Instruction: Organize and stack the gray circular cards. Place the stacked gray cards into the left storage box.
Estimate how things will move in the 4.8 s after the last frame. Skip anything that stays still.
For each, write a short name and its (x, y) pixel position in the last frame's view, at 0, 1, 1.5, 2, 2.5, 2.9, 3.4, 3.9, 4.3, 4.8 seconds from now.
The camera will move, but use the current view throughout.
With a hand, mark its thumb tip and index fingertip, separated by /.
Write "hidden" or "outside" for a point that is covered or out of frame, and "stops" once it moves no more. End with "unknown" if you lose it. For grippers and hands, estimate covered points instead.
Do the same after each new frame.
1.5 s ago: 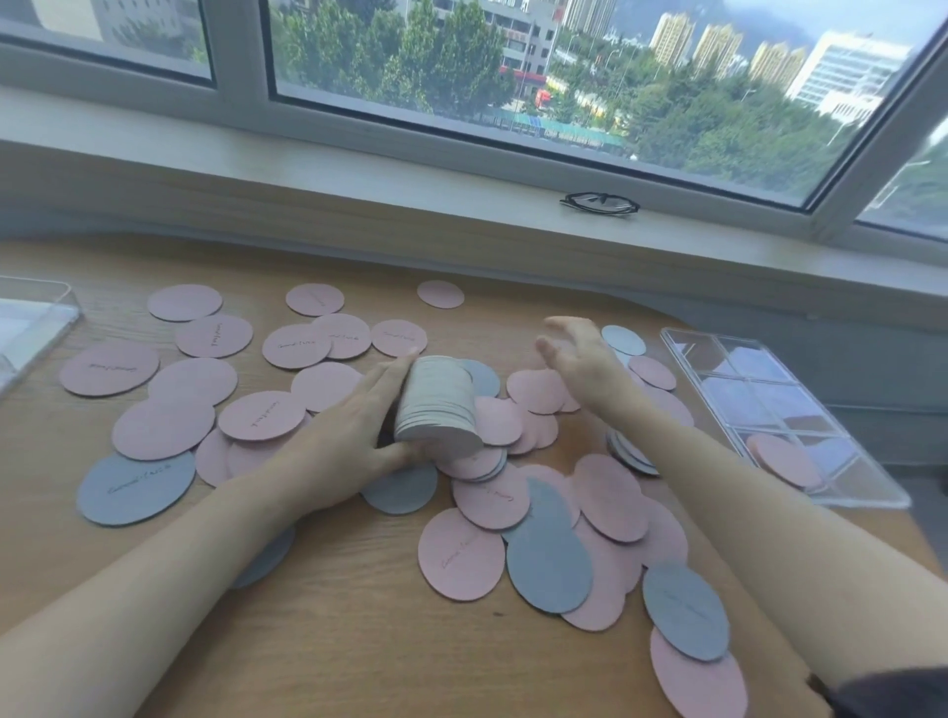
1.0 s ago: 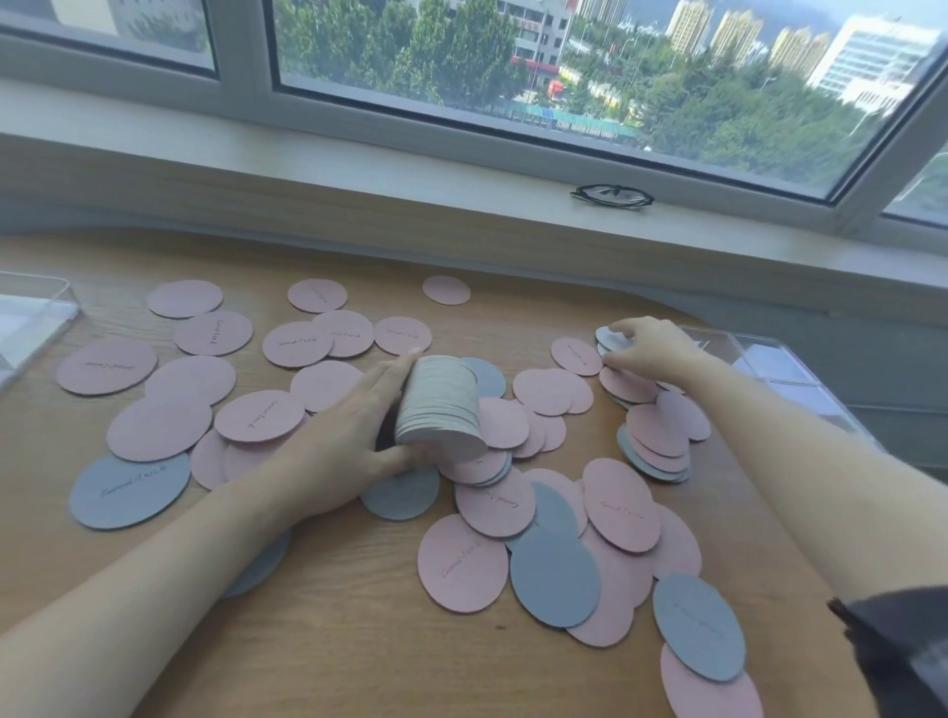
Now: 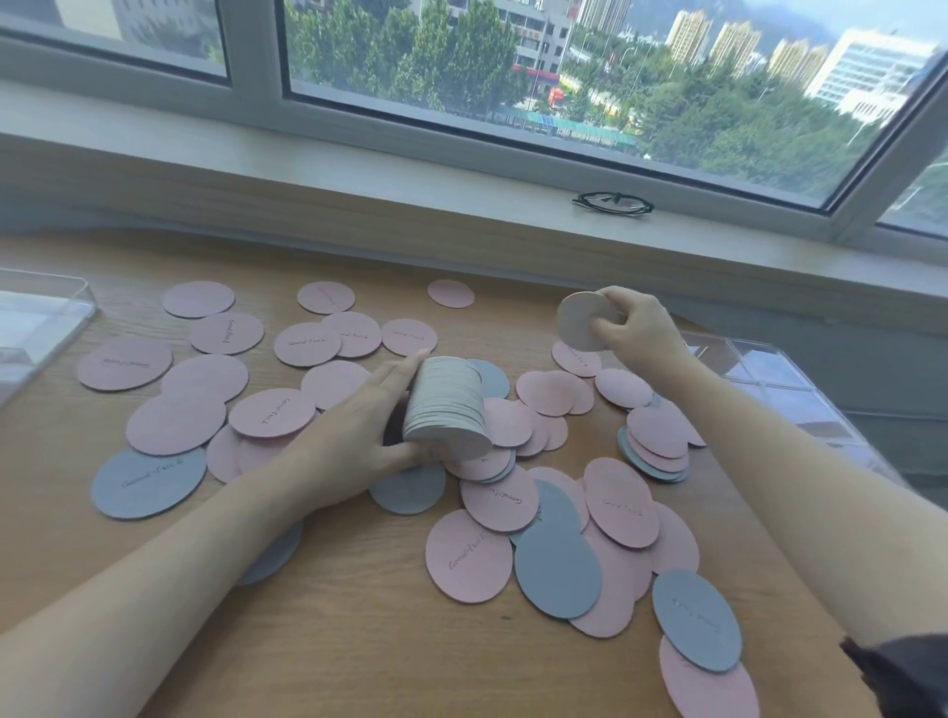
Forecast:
stack of gray circular cards: (446, 406) (450, 400) (425, 488) (389, 618) (383, 604) (374, 621) (307, 654) (56, 609) outside outside
right hand: (602, 323)/(584, 311) (432, 421)/(458, 333) unknown

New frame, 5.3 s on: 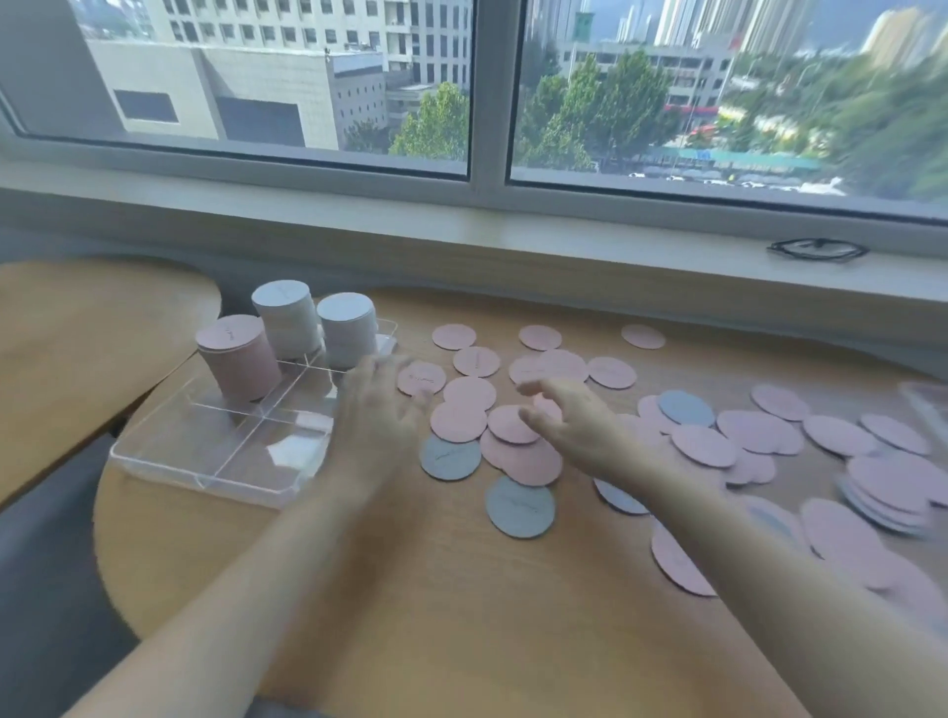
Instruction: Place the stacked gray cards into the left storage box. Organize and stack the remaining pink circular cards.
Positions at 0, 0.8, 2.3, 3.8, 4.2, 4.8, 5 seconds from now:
stack of pink circular cards: hidden (704, 570) (689, 544) (701, 556) stops
pink circular card: (844, 540) (849, 541) (744, 537) hidden hidden hidden hidden
pink circular cards: (924, 604) (924, 604) (924, 604) (878, 568) (890, 539) (760, 514) (768, 513)
left hand: (422, 386)/(409, 358) (727, 602)/(708, 560) (672, 507)/(664, 533) (680, 558)/(692, 545) (677, 556)/(685, 538) (674, 555)/(696, 539) (677, 555)/(686, 544)
right hand: (522, 407)/(516, 389) (826, 560)/(830, 508) (739, 527)/(724, 510) (879, 586)/(914, 552) (883, 536)/(936, 529) (752, 533)/(791, 505) (759, 530)/(796, 510)

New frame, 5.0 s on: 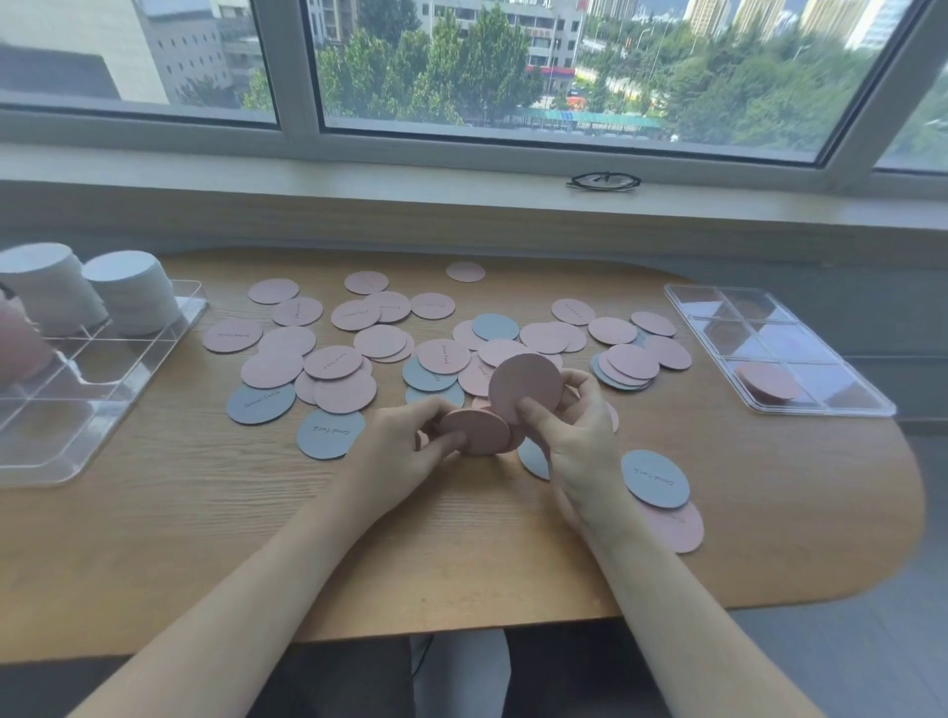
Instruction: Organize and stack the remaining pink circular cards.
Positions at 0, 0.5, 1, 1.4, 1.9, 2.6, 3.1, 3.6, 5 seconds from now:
stack of pink circular cards: (474, 431) (469, 425) (474, 427) (481, 434) (481, 437) (481, 436) (451, 407) (468, 422) (469, 424)
pink circular card: (671, 524) (671, 524) (671, 524) (650, 516) (587, 488) (488, 445) hidden hidden hidden
blue-gray circular card: (655, 478) (655, 478) (655, 478) (650, 477) (634, 445) (614, 442) stops
left hand: (460, 439)/(464, 428) (454, 431)/(455, 421) (462, 432)/(472, 405) (465, 438)/(471, 420) (464, 440)/(473, 428) (460, 440)/(471, 406) (439, 420)/(435, 409) (447, 426)/(458, 406) (450, 432)/(457, 416)
right hand: (520, 404)/(545, 381) (544, 401)/(548, 371) (474, 439)/(490, 374) (597, 508)/(628, 471) (637, 477)/(638, 478) (505, 409)/(491, 410) (496, 433)/(513, 416) (508, 394)/(501, 386) (571, 378)/(579, 366)

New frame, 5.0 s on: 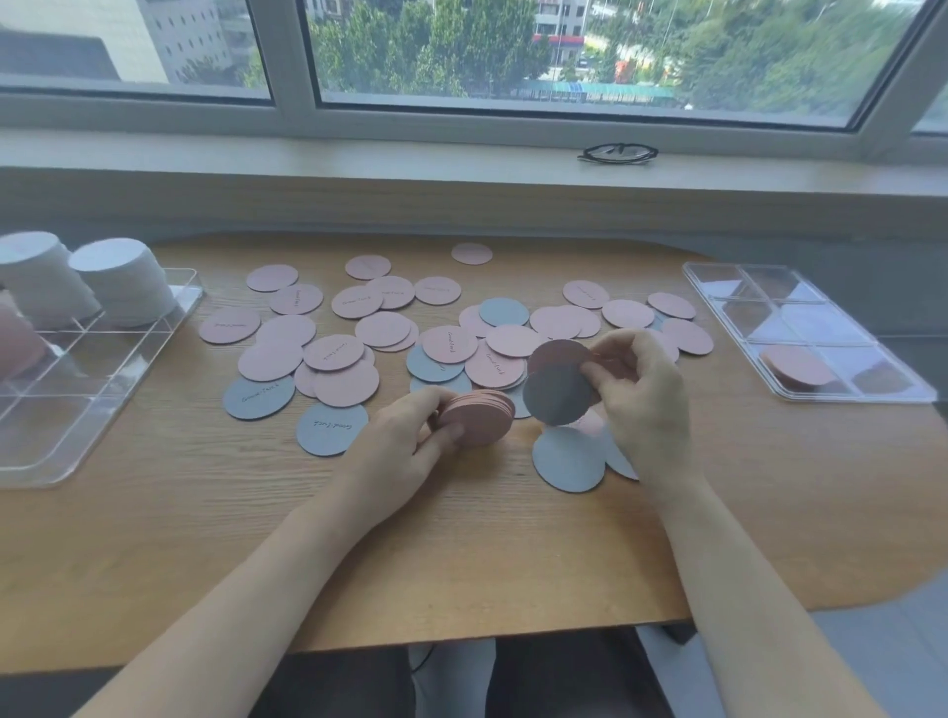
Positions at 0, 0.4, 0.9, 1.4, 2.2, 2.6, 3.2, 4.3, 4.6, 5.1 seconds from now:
stack of pink circular cards: (477, 417) (477, 423) (477, 426) (459, 408) (468, 419) (469, 417) (468, 415) (477, 419) stops
blue-gray circular card: (558, 394) (515, 406) (517, 412) (519, 418) (486, 465) stops
pink circular card: hidden hidden hidden hidden (563, 418) (567, 399) hidden hidden hidden hidden
pink circular cards: (651, 348) (651, 348) (651, 348) (651, 348) (651, 348) (651, 348) (651, 348) (649, 336) (552, 359) hidden
left hand: (456, 427)/(464, 409) (456, 428)/(464, 407) (459, 433)/(476, 401) (449, 411)/(446, 394) (449, 424)/(454, 410) (452, 425)/(454, 408) (466, 422)/(456, 353) (460, 427)/(458, 400) (454, 420)/(451, 394) (459, 421)/(464, 359)
right hand: (586, 368)/(594, 354) (529, 408)/(534, 398) (517, 423)/(504, 398) (524, 421)/(516, 423) (550, 413)/(571, 396) (562, 386)/(580, 381) (494, 415)/(477, 368) (654, 333)/(653, 335) (568, 343)/(559, 337) (464, 434)/(468, 360)

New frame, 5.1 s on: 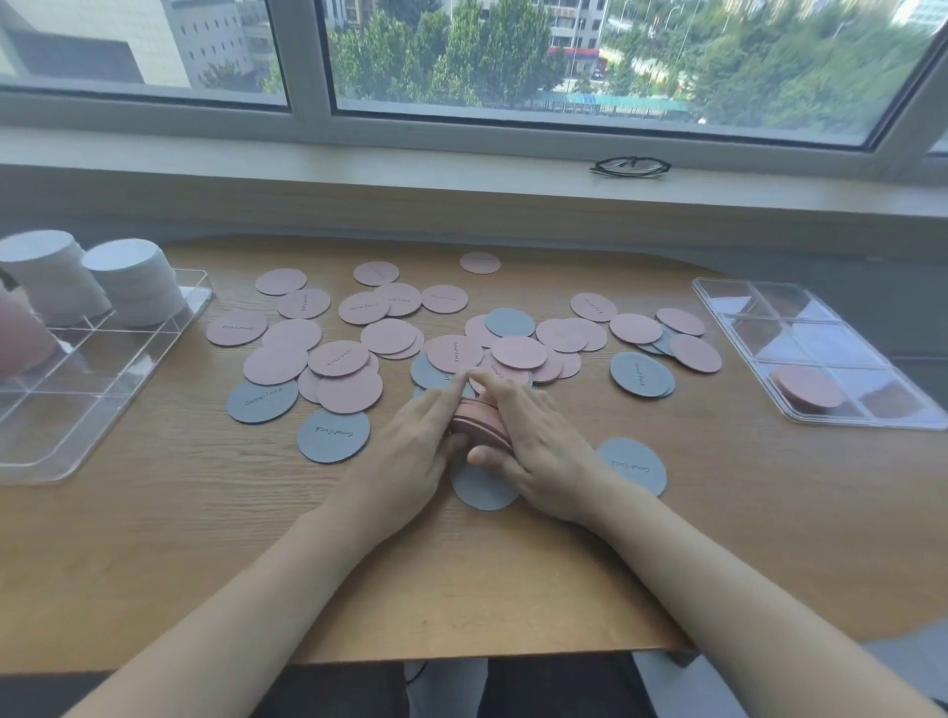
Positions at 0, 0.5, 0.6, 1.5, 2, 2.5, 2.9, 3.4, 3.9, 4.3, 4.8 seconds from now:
pink circular cards: (696, 352) (686, 348) (685, 347) (657, 331) (656, 349) (655, 352) (655, 364) (661, 364) (551, 352) hidden hidden
left hand: (462, 432)/(469, 370) (460, 426)/(457, 406) (459, 424)/(458, 405) (460, 428)/(464, 406) (460, 428)/(462, 406) (460, 429)/(464, 408) (460, 430)/(464, 406) (460, 428)/(461, 406) (458, 429)/(466, 391) (455, 427)/(461, 378) (453, 436)/(464, 390)
right hand: (467, 446)/(473, 371) (657, 342)/(682, 328) (669, 348)/(706, 327) (658, 339)/(669, 319) (647, 350)/(658, 318) (661, 360)/(652, 328) (652, 363)/(651, 343) (659, 364)/(668, 342) (559, 349)/(559, 309) (482, 387)/(457, 375) (455, 429)/(462, 360)

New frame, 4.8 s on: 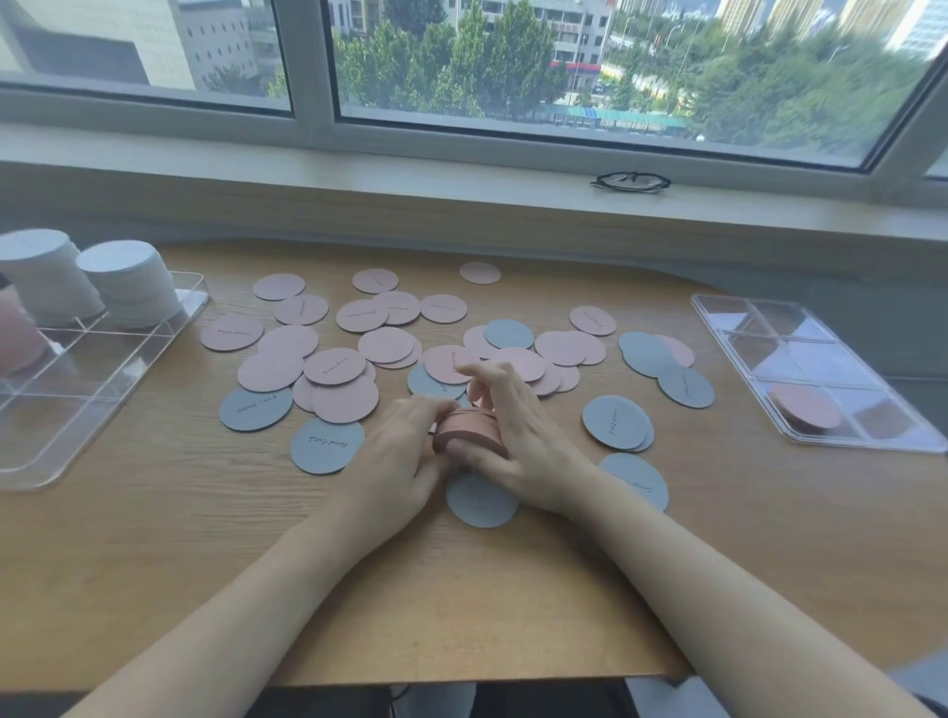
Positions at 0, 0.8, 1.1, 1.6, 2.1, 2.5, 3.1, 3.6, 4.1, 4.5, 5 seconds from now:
pink circular card: (675, 352) (674, 354) (676, 342) (646, 353) (650, 364) (614, 356) hidden hidden hidden hidden hidden
blue-gray circular card: (647, 354) (647, 354) (641, 354) (623, 347) stops
pink circular cards: (517, 364) (517, 364) (517, 364) (517, 364) (517, 364) (517, 364) (517, 364) (505, 376) (521, 372) (480, 394) hidden
right hand: (449, 442)/(458, 372) (650, 360)/(671, 353) (653, 360)/(680, 327) (643, 364)/(640, 354) (635, 374)/(642, 353) (625, 333)/(621, 327) (494, 380)/(500, 360) (493, 400)/(496, 379) (542, 355)/(530, 347) (493, 392)/(474, 387) (528, 381)/(550, 352)

